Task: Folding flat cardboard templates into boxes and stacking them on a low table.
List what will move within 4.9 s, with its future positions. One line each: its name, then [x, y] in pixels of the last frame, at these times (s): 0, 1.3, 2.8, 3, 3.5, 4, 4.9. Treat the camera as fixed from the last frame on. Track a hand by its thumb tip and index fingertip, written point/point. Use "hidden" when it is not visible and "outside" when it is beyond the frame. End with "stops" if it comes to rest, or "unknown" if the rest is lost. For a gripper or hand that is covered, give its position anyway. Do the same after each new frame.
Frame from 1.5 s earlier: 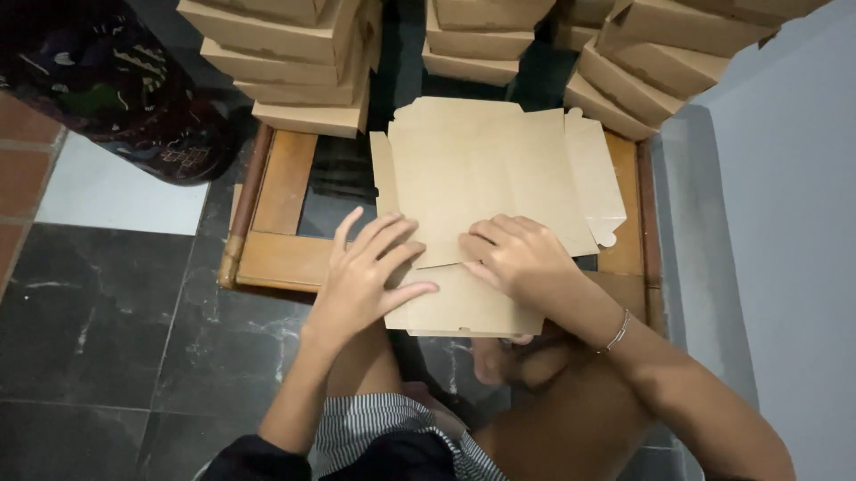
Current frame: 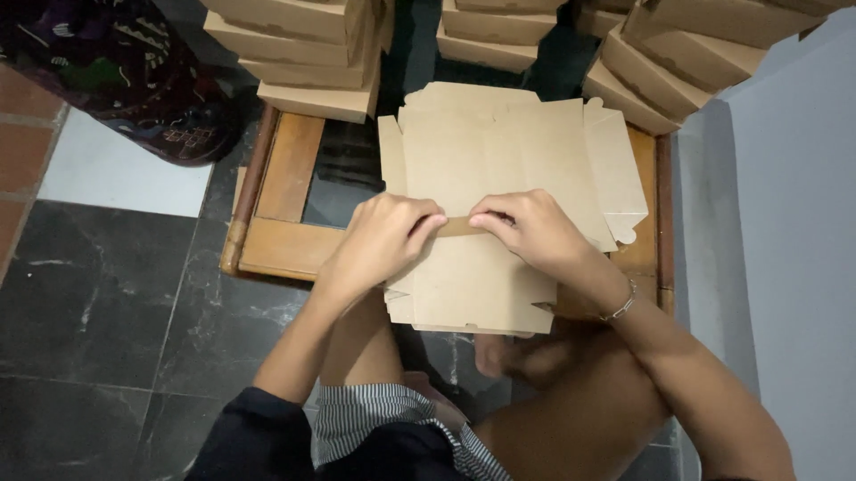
left hand: [440, 217]/[430, 234] [435, 269]/[427, 218] [429, 234]/[423, 180] [432, 231]/[425, 169] [459, 241]/[468, 174] [461, 226]/[475, 174] [459, 210]/[463, 180]
right hand: [474, 220]/[476, 226] [455, 270]/[455, 231] [484, 220]/[485, 187] [484, 229]/[486, 188] [483, 230]/[487, 188] [485, 238]/[491, 188] [422, 242]/[408, 152]

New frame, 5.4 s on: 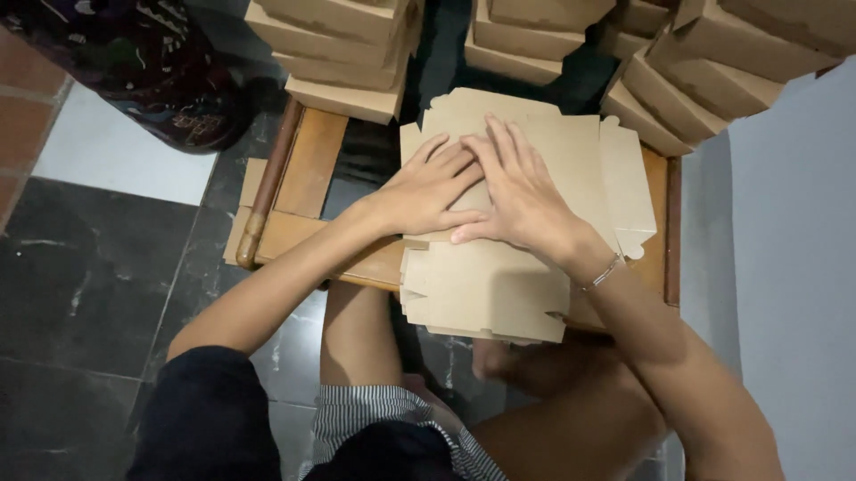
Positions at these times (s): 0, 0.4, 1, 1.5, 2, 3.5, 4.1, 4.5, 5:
flat brown cardboard box template: [523, 183] [526, 183] [517, 180] [520, 179] [524, 179] [498, 193] [469, 208] [474, 204] [473, 200]
left hand: [484, 220]/[490, 167] [487, 238]/[495, 164] [506, 235]/[507, 147] [486, 237]/[503, 147] [460, 234]/[476, 149] [445, 249]/[446, 243] [465, 287]/[465, 255] [458, 247]/[449, 254] [458, 246]/[459, 249]
right hand: [457, 242]/[466, 141] [500, 241]/[517, 146] [497, 217]/[516, 149] [503, 218]/[523, 154] [508, 216]/[530, 157] [519, 214]/[520, 178] [514, 219]/[513, 183] [492, 267]/[491, 216] [479, 278]/[493, 247]

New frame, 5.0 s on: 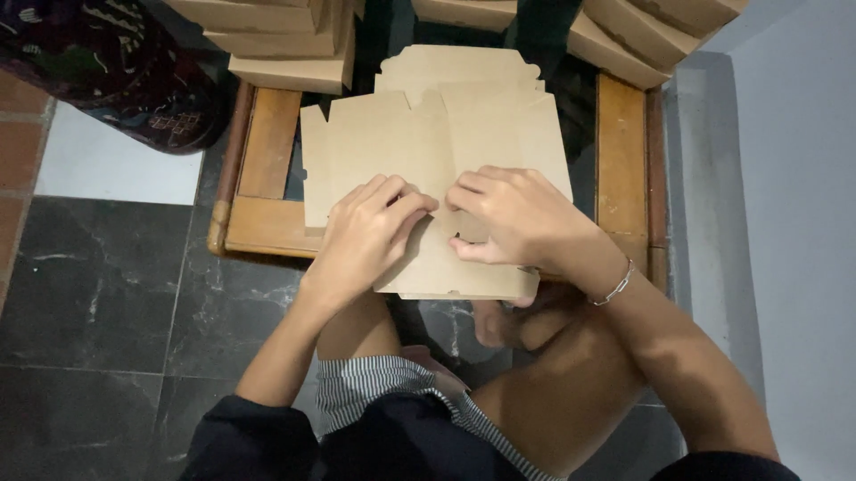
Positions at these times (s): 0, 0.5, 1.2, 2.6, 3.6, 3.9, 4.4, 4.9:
left hand: [424, 210]/[426, 213] [439, 231]/[433, 223] [432, 224]/[430, 210] [448, 260]/[438, 204] [444, 259]/[435, 201] [446, 256]/[437, 199] [449, 247]/[438, 202] [451, 244]/[439, 201]
right hand: [451, 242]/[464, 210] [456, 238]/[461, 218] [451, 206]/[462, 210] [442, 220]/[447, 133] [437, 220]/[439, 132] [435, 217]/[436, 135] [443, 220]/[445, 130] [454, 214]/[458, 133]

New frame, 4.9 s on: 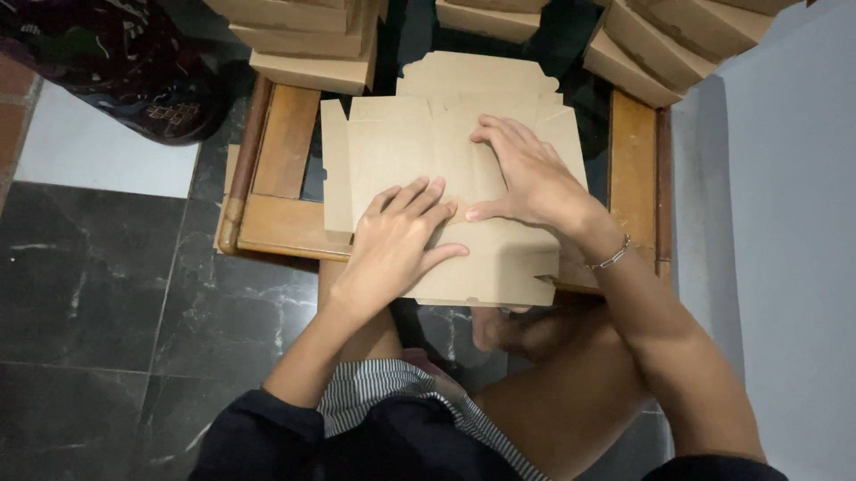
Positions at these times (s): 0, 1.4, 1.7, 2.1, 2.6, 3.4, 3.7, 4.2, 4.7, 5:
flat brown cardboard box template: [456, 164] [449, 170] [426, 178] [426, 171] [424, 175] [418, 176] [421, 174] stops
left hand: [464, 251]/[453, 208] [463, 220]/[450, 219] [423, 223]/[412, 220] [443, 265]/[446, 221] [454, 257]/[450, 232] [470, 257]/[459, 222] [471, 245]/[471, 220] [466, 231]/[469, 224] [472, 210]/[468, 218] [468, 209]/[462, 210]
right hand: [467, 221]/[473, 139] [488, 211]/[498, 144] [500, 200]/[496, 142] [506, 195]/[502, 141] [500, 198]/[499, 147] [504, 252]/[500, 220] [503, 244]/[497, 222] [506, 234]/[505, 236] [508, 207]/[508, 221] [501, 203]/[502, 211]

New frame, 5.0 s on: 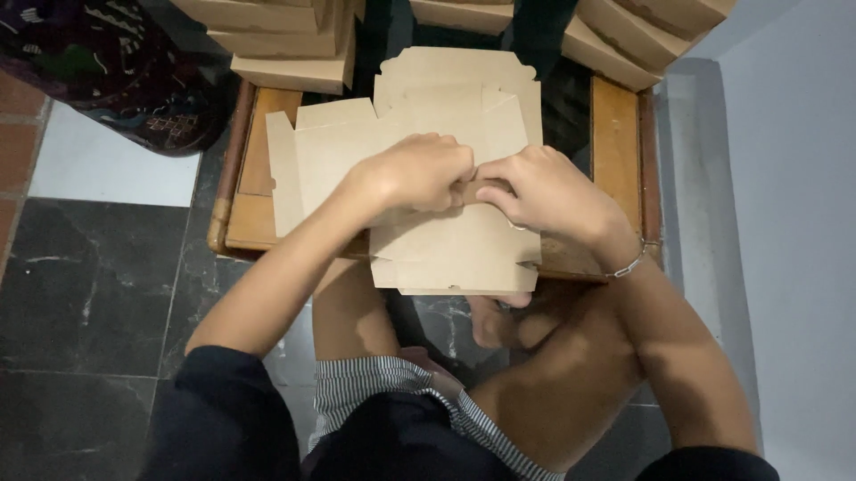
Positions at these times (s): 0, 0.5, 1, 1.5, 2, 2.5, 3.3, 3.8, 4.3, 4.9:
left hand: [451, 198]/[445, 199] [450, 197]/[451, 180] [480, 216]/[506, 128] [524, 210]/[518, 119] [524, 197]/[522, 120] [507, 201]/[517, 132] [472, 176]/[489, 129] [474, 173]/[485, 133] [474, 196]/[478, 127] [414, 189]/[427, 167]
right hand: [482, 190]/[484, 199] [476, 187]/[472, 160] [482, 191]/[492, 126] [501, 189]/[506, 106] [497, 190]/[509, 109] [496, 188]/[509, 113] [494, 202]/[504, 120] [458, 213]/[476, 115] [487, 208]/[497, 109] [503, 237]/[501, 163]

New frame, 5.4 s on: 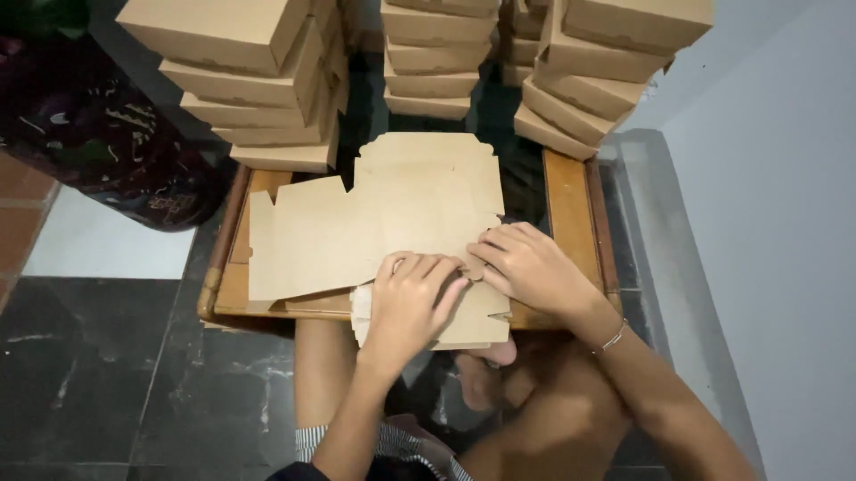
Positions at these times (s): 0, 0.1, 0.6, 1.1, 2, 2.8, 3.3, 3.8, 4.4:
left hand: [464, 282]/[464, 265] [465, 283]/[462, 265] [463, 284]/[456, 272] [453, 274]/[451, 253] [462, 278]/[467, 257] [482, 295]/[464, 254] [481, 294]/[463, 254] [482, 294]/[459, 229] [479, 292]/[459, 231]
right hand: [482, 270]/[482, 259] [477, 269]/[477, 257] [470, 277]/[479, 264] [466, 268]/[477, 268] [483, 247]/[498, 233] [483, 258]/[508, 190] [471, 260]/[503, 189] [464, 251]/[496, 168] [475, 258]/[503, 182]

